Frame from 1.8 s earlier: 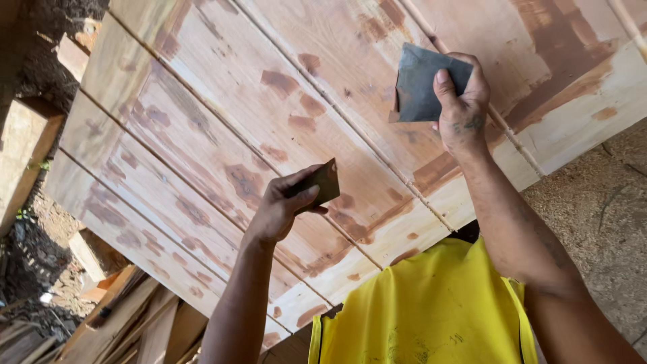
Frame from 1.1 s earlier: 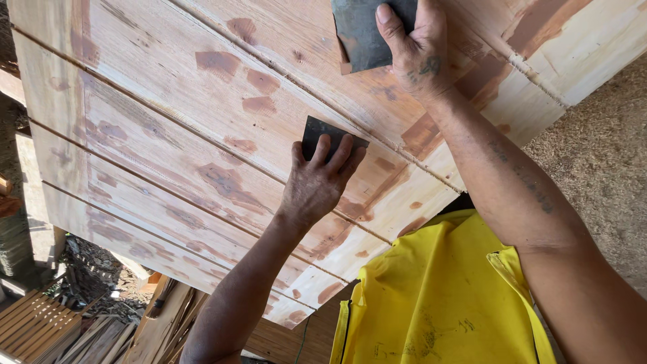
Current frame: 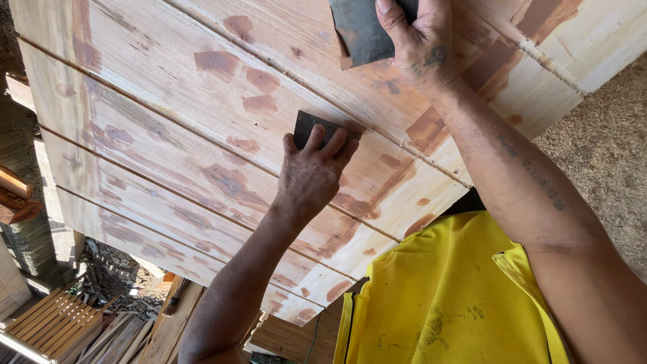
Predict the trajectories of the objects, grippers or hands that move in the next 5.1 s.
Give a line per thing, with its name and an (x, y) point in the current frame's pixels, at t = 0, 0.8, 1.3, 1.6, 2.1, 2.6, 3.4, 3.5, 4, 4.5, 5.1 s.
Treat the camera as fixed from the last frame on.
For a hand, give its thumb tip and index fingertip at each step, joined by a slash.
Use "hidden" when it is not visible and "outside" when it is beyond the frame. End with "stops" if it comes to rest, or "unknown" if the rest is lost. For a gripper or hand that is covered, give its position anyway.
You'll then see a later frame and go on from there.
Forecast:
small dark metal putty scraper: (323, 134) (378, 161) (385, 166) (388, 177) (343, 134) (336, 131) (351, 148) (343, 152) (305, 115) (293, 102) (274, 85)
wide gray metal putty scraper: (369, 27) (373, 38) (375, 33) (392, 36) (394, 35) (384, 33) (394, 33) (391, 34) (388, 37) (392, 32) (402, 30)
left hand: (336, 173)/(356, 140) (390, 194)/(405, 163) (397, 203)/(413, 174) (403, 207)/(417, 177) (353, 168)/(373, 141) (349, 170)/(371, 141) (362, 182)/(379, 151) (355, 183)/(372, 154) (322, 152)/(338, 127) (306, 139)/(325, 116) (288, 128)/(308, 105)
right hand: (382, 9)/(388, 6) (385, 12)/(384, 19) (396, 17)/(392, 27) (398, 6)/(401, 21) (401, 13)/(403, 9) (394, 18)/(396, 5) (402, 19)/(404, 2) (398, 21)/(402, 1) (396, 24)/(404, 5) (401, 26)/(408, 9) (409, 30)/(420, 18)

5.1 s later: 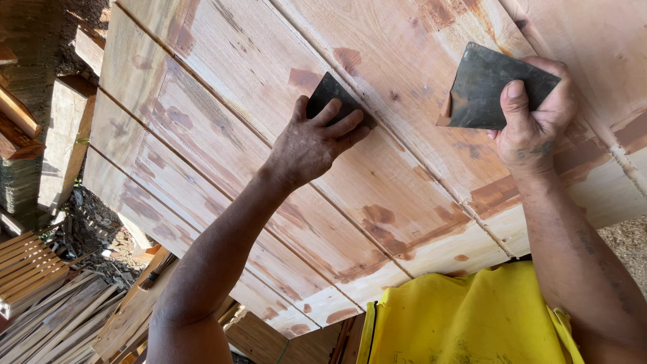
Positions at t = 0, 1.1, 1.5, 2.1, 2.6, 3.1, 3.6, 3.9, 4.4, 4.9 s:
small dark metal putty scraper: (337, 103) (361, 166) (368, 180) (292, 117) (295, 68) (285, 66) (268, 46) (255, 40) (248, 17) (245, 21)
wide gray metal putty scraper: (492, 90) (480, 97) (438, 120) (442, 35) (452, 41) (454, 47) (460, 48) (459, 45) (456, 38) (477, 48)
left hand: (340, 149)/(366, 132) (375, 179)/(387, 149) (369, 210)/(391, 172) (301, 140)/(324, 113) (306, 106)/(327, 85) (298, 107)/(321, 86) (280, 91)/(305, 70) (269, 80)/(292, 62) (259, 71)/(283, 42) (253, 68)/(276, 44)
right hand: (504, 95)/(511, 82) (497, 85)/(504, 72) (452, 103)/(454, 91) (456, 22)/(466, 14) (464, 39)/(476, 31) (469, 46)/(483, 34) (471, 45)/(483, 36) (467, 39)/(483, 32) (462, 38)/(483, 28) (486, 48)/(506, 33)

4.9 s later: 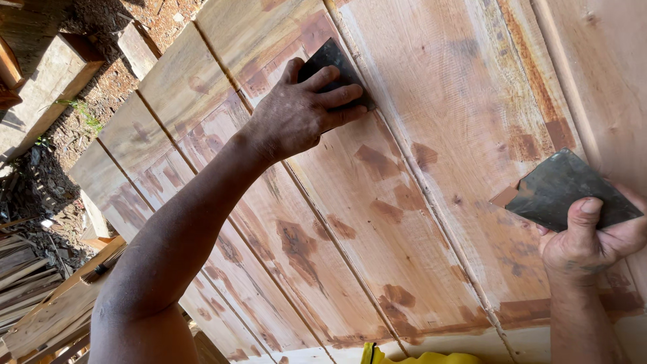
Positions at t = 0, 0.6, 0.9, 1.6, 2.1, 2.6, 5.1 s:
small dark metal putty scraper: (335, 76) (324, 25) (374, 124) (468, 362) outside outside (232, 266)
wide gray metal putty scraper: (568, 195) (569, 185) (570, 194) outside outside outside hidden
left hand: (323, 124)/(359, 110) (305, 64)/(339, 41) (353, 146)/(383, 116) outside outside outside (226, 270)/(235, 256)
right hand: (583, 205)/(603, 193) (588, 200)/(599, 190) (597, 198)/(600, 185) (548, 363)/(547, 343) outside/(538, 357) outside unknown

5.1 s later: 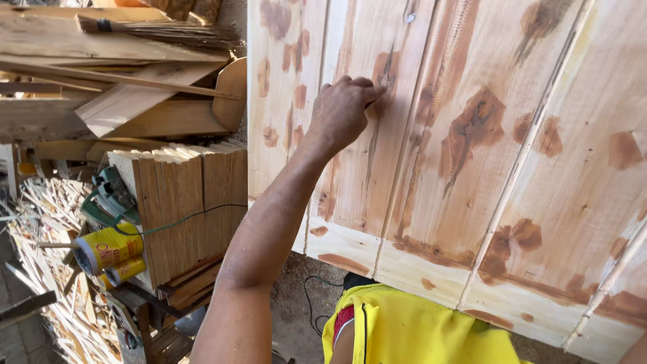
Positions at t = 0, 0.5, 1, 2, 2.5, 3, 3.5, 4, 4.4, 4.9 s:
small dark metal putty scraper: (372, 92) (389, 52) (387, 171) (333, 279) (341, 288) (314, 249) (321, 233) (323, 243) (303, 214) (301, 233)
wide gray metal putty scraper: hidden hidden outside (377, 288) (378, 280) (445, 299) (450, 296) (453, 304) (460, 291) (456, 296)
left hand: (363, 92)/(386, 83) (379, 61)/(401, 53) (383, 169)/(412, 166) (327, 279)/(341, 265) (328, 300)/(352, 286) (305, 256)/(323, 240) (321, 249)/(339, 232) (308, 245)/(332, 239) (296, 240)/(317, 231) (306, 247)/(320, 234)

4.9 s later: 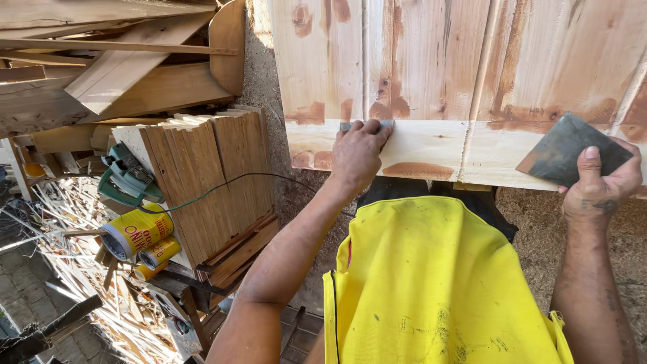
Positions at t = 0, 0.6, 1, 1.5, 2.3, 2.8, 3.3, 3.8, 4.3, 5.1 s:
small dark metal putty scraper: (366, 128) (353, 96) (360, 103) (366, 127) (449, 104) (446, 120) (451, 79) (472, 62) (466, 68) (439, 91)
wide gray metal putty scraper: (571, 152) (571, 146) (572, 151) (568, 153) (587, 154) (578, 161) (590, 143) (609, 132) (605, 131) (575, 146)
left hand: (375, 143)/(388, 126) (352, 123)/(376, 99) (358, 117)/(379, 101) (368, 145)/(388, 129) (426, 138)/(456, 138) (450, 140)/(468, 121) (437, 118)/(468, 112) (455, 103)/(467, 103) (454, 101)/(481, 91) (446, 106)/(461, 99)
right hand: (586, 150)/(599, 144) (591, 147)/(600, 145) (590, 144)/(599, 141) (586, 150)/(596, 146) (603, 149)/(607, 143) (598, 152)/(600, 148) (606, 143)/(607, 138) (627, 124)/(628, 121) (622, 130)/(623, 124) (596, 145)/(600, 138)

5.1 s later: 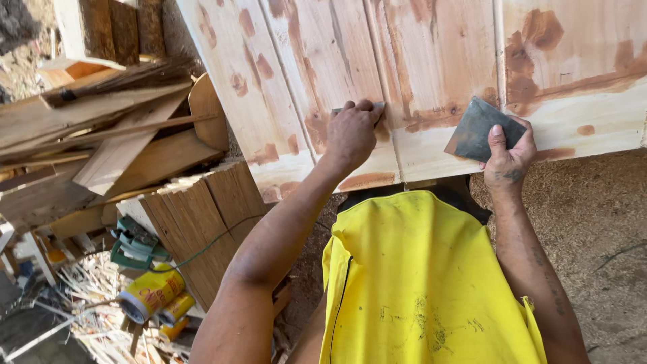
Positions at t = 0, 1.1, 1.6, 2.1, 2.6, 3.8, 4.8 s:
small dark metal putty scraper: (359, 111) (376, 145) (450, 173) (476, 169) (455, 113) (471, 153) (339, 112)
wide gray metal putty scraper: (483, 132) (476, 166) (492, 166) (493, 149) (603, 93) (512, 134) (382, 123)
left hand: (367, 123)/(381, 114) (366, 152)/(386, 138) (438, 214)/(477, 184) (450, 187)/(482, 162) (441, 128)/(461, 101) (465, 197)/(500, 173) (327, 129)/(348, 111)
right hand: (497, 128)/(503, 121) (487, 158)/(484, 147) (502, 156)/(490, 144) (497, 137)/(501, 123) (622, 91)/(638, 80) (523, 134)/(511, 119) (378, 106)/(384, 94)

